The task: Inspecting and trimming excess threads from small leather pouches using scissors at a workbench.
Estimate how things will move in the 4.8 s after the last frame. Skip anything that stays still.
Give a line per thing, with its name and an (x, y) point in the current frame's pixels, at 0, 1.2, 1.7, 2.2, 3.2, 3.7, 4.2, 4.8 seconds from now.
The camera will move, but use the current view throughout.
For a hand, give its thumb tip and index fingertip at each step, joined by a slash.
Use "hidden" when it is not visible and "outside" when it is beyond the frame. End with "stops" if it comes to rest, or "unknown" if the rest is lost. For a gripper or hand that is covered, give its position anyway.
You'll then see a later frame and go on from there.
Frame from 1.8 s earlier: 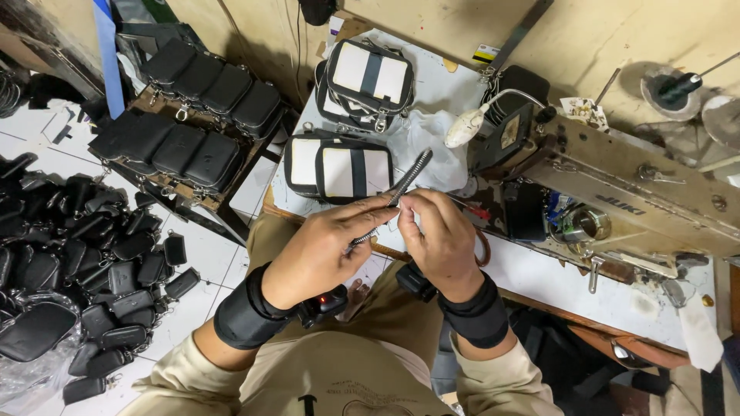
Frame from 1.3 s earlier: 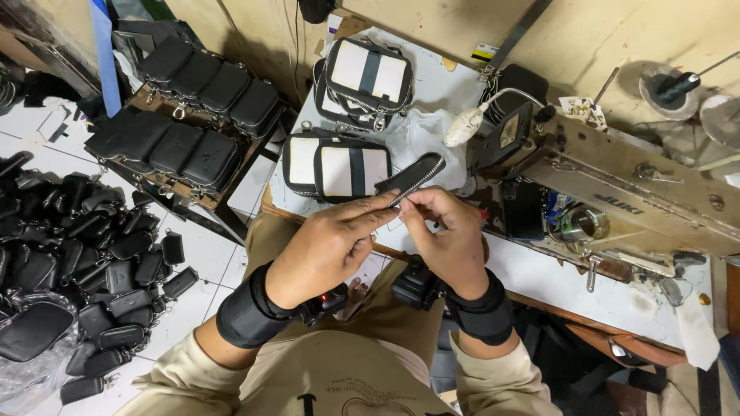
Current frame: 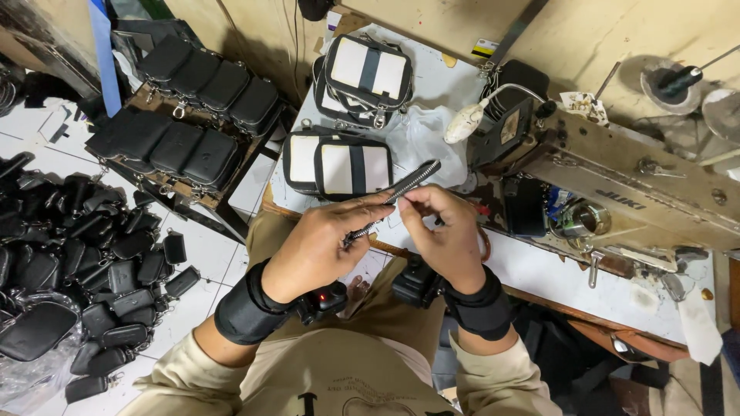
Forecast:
white pouch panel with black zipper edge: (393, 202) (398, 210) (390, 209) (390, 201) (385, 206) (388, 213) (382, 214) (382, 214)
left hand: (360, 231)/(393, 208) (366, 201)/(367, 189) (361, 186)/(366, 198) (364, 189)/(372, 205) (369, 195)/(373, 212) (372, 196)/(376, 214) (378, 206)/(379, 214) (373, 195)/(379, 208)
right hand: (404, 203)/(405, 199) (436, 179)/(441, 162) (422, 188)/(439, 169) (380, 202)/(379, 205) (387, 204)/(385, 205) (391, 214)/(389, 214) (386, 216)/(383, 216) (377, 217)/(379, 206)

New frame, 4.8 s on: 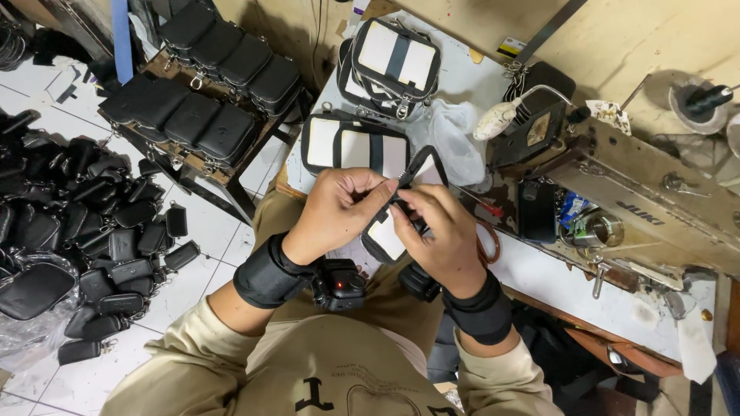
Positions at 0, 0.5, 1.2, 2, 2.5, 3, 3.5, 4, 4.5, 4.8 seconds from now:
white pouch panel with black zipper edge: (401, 202) (400, 201) (402, 197) (400, 197) (403, 200) (399, 198) (395, 194) (405, 196) (412, 196) (416, 191)
left hand: (395, 181)/(399, 195) (384, 183)/(388, 197) (390, 181)/(392, 195) (384, 179)/(385, 194) (391, 177)/(392, 190) (377, 173)/(382, 184) (367, 165)/(376, 173) (367, 161)/(380, 153) (380, 175)/(389, 167) (385, 187)/(395, 174)
right hand: (395, 205)/(398, 193) (409, 200)/(408, 196) (397, 197)/(393, 195) (401, 198)/(402, 189) (394, 196)/(397, 188) (425, 201)/(428, 193) (472, 254)/(486, 230) (468, 259)/(479, 234) (466, 259)/(481, 233) (458, 250)/(469, 227)

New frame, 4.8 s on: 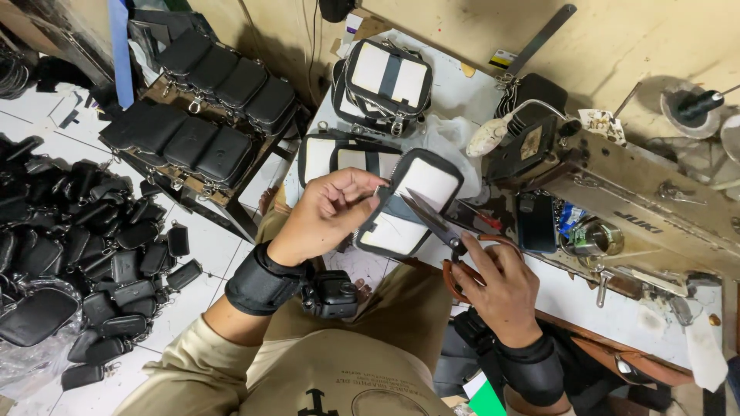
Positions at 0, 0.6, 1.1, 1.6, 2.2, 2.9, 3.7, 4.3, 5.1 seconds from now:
white pouch panel with black zipper edge: (408, 205) (409, 195) (407, 191) (408, 196) (406, 204) (406, 214) (407, 215) (412, 215) (396, 196)
scissors with orange handles: (453, 239) (448, 244) (443, 251) (444, 251) (444, 244) (445, 246) (455, 234) (469, 214) (417, 257)
left hand: (378, 201)/(388, 189) (380, 205)/(387, 193) (382, 208)/(387, 191) (386, 211)/(388, 191) (387, 214)/(389, 191) (384, 220)/(388, 192) (384, 215)/(386, 188) (369, 211)/(371, 198) (362, 192)/(360, 186)
right hand: (454, 260)/(463, 237) (447, 269)/(457, 241) (441, 278)/(446, 242) (436, 275)/(444, 248) (437, 266)/(448, 243) (436, 268)/(443, 243) (433, 251)/(456, 229) (446, 226)/(465, 206) (420, 274)/(426, 246)

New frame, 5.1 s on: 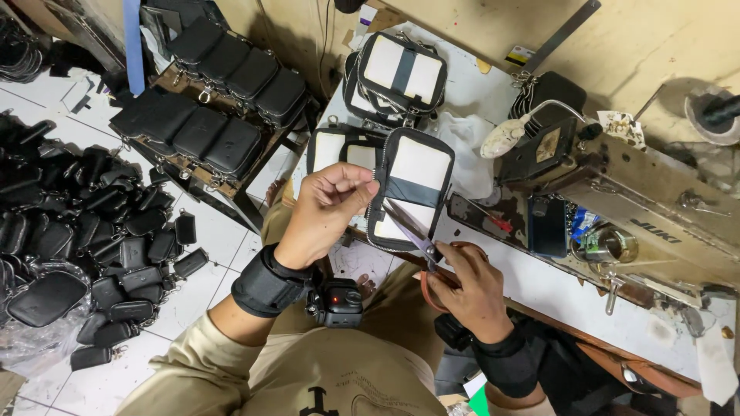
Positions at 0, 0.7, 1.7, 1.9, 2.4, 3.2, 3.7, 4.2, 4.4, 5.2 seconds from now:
white pouch panel with black zipper edge: (410, 191) (412, 196) (377, 182) (368, 183) (366, 197) (397, 157) (367, 158) (388, 169) (386, 160) hidden
scissors with orange handles: (430, 254) (430, 252) (473, 232) (462, 237) (450, 226) (424, 213) stops
white and black pouch with strap and clasp: (402, 70) (402, 70) (402, 70) (402, 70) (402, 70) (402, 70) (402, 70) (402, 70) (402, 70) (400, 86)
left hand: (376, 186)/(375, 179) (380, 191)/(380, 184) (333, 180)/(332, 175) (326, 180)/(324, 176) (331, 191)/(329, 188) (318, 180)/(311, 162) (329, 164)/(318, 149) (361, 161)/(362, 158) (359, 145)/(364, 142) (389, 78)/(384, 77)
right hand: (431, 271)/(438, 243) (425, 271)/(433, 242) (467, 252)/(482, 234) (461, 257)/(469, 233) (453, 242)/(459, 224) (440, 163)/(446, 152) (390, 152)/(414, 131) (406, 163)/(420, 142) (410, 161)/(434, 129) (360, 205)/(398, 145)

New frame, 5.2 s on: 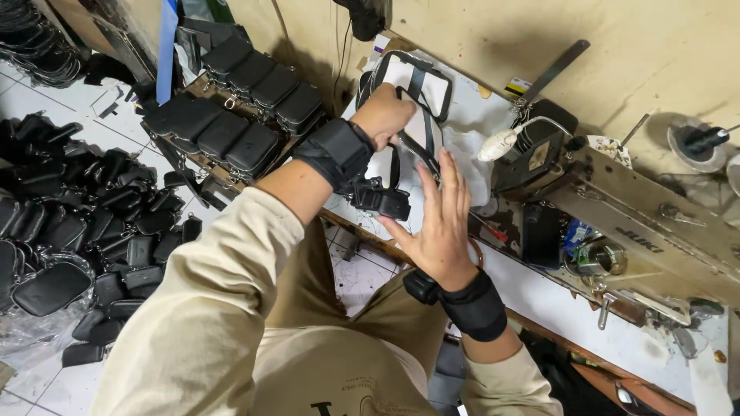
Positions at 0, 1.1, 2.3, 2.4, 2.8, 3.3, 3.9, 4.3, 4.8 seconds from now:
white and black pouch with strap and clasp: (414, 121) (414, 107) (412, 107) (411, 107) (411, 107) (412, 104) (397, 175) (396, 196) (390, 205)
left hand: (409, 111)/(403, 111) (414, 92)/(413, 97) (413, 107)/(411, 100) (413, 98)/(412, 99) (414, 98)/(414, 97) (417, 93)/(415, 92) (387, 159)/(400, 134) (393, 177)/(403, 161) (401, 178)/(406, 170)
right hand: (378, 216)/(420, 163) (434, 179)/(442, 155) (435, 185)/(440, 159) (435, 182)/(441, 158) (439, 182)/(444, 160) (440, 181)/(446, 158) (430, 170)/(434, 146) (446, 163)/(438, 148) (433, 184)/(435, 168)

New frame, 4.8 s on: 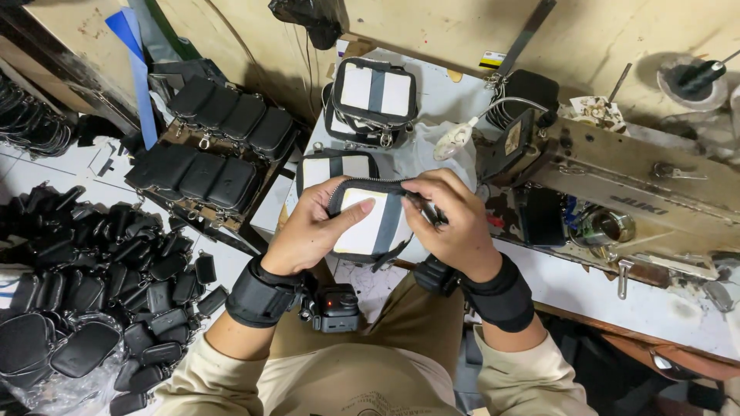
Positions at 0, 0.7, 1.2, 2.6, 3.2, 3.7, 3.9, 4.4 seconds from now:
white and black pouch with strap and clasp: (376, 220) (375, 219) (372, 219) (375, 225) (372, 230) stops
left hand: (372, 202)/(376, 191) (381, 211)/(379, 207) (379, 213)/(386, 201) (366, 207)/(369, 188) (375, 196)/(376, 192) stops
right hand: (407, 200)/(404, 184) (407, 200)/(403, 199) (400, 199)/(398, 193) (408, 198)/(420, 166) (401, 203)/(399, 194) stops

